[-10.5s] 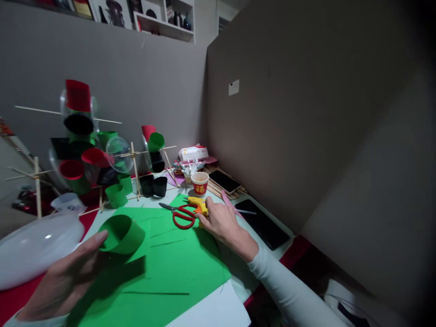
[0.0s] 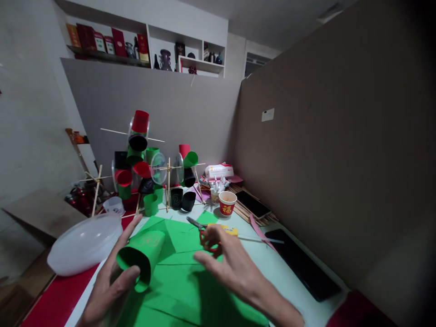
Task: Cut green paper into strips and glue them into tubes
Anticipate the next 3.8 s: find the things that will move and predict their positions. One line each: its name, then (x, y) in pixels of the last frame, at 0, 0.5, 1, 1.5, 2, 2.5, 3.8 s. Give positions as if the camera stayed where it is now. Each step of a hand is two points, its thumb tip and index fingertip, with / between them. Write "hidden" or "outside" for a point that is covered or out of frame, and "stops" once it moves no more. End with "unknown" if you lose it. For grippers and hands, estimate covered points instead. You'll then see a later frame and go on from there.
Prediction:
green paper tube with flat base: (144, 253) (154, 251) (158, 254) (170, 268) (177, 274) (173, 269) (143, 249)
left hand: (136, 254)/(130, 223) (152, 261)/(141, 222) (151, 274)/(142, 224) (124, 276)/(142, 218) (169, 280)/(168, 224) (165, 261)/(157, 221) (130, 241)/(129, 215)
right hand: (195, 254)/(201, 241) (153, 275)/(172, 220) (162, 277)/(178, 216) (175, 289)/(180, 218) (177, 309)/(164, 229) (174, 286)/(179, 209) (227, 250)/(232, 243)

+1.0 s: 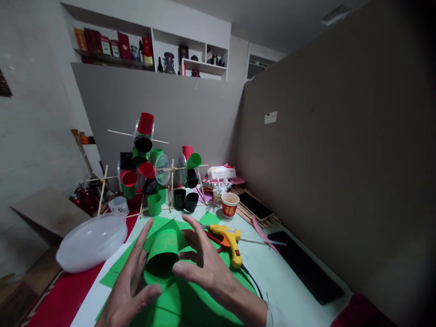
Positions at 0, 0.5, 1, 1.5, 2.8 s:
green paper tube with flat base: (163, 253) (176, 266) (182, 272) (178, 267) (148, 247)
left hand: (158, 271)/(147, 223) (133, 272)/(148, 217) (174, 278)/(173, 224) (171, 259)/(162, 220) (137, 239)/(135, 215)
right hand: (169, 274)/(182, 216) (181, 286)/(185, 218) (183, 306)/(170, 228) (180, 283)/(184, 209) (229, 250)/(235, 244)

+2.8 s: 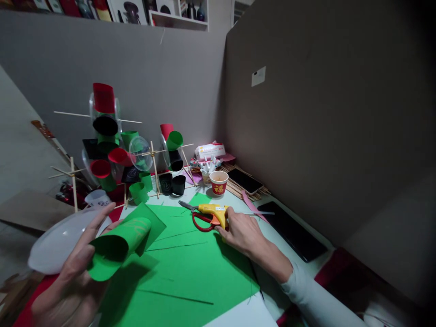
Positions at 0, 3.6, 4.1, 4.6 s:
yellow hot glue gun: (217, 212) (190, 242) (186, 247) (197, 201)
right hand: (219, 227)/(225, 220) (196, 252)/(195, 253) (191, 259)/(196, 260) (184, 212)/(185, 213)

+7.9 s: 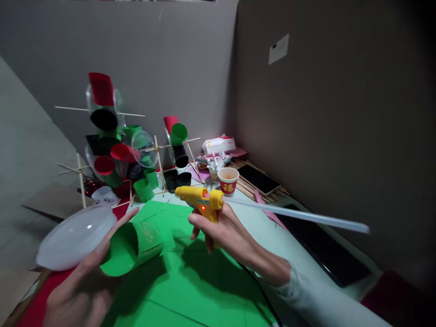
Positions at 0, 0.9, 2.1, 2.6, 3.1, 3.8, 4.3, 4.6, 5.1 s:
green paper tube with flat base: (133, 245) (131, 254) (115, 255) (111, 244) (107, 235) (124, 233) (160, 266) (151, 264) (151, 264)
yellow hot glue gun: (203, 200) (178, 237) (178, 243) (176, 247) (183, 224) (211, 205) (243, 218) (239, 221) (221, 229)
left hand: (92, 245)/(116, 223) (100, 265)/(106, 209) (72, 270)/(79, 213) unknown
right hand: (186, 216)/(181, 210) (167, 257)/(190, 250) (194, 265)/(185, 259) (197, 270)/(193, 265) (171, 245)/(179, 263) (211, 215)/(209, 232) (244, 223)/(251, 238) (242, 224)/(247, 230) (212, 232)/(221, 236)

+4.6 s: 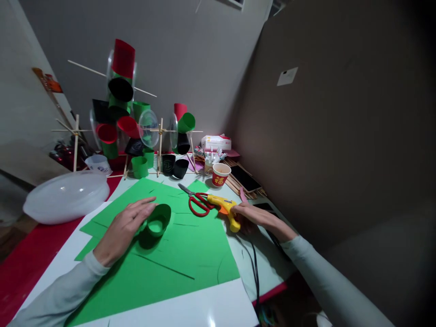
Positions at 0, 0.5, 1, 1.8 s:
green paper tube with flat base: (156, 225) (156, 225) (155, 215) (161, 204)
left hand: (157, 205)/(163, 206) (151, 234)/(150, 195) (157, 225)/(152, 191) (149, 213)/(148, 223)
right hand: (226, 211)/(228, 217) (206, 208)/(212, 213) (159, 224)/(161, 230) (169, 212)/(172, 214)

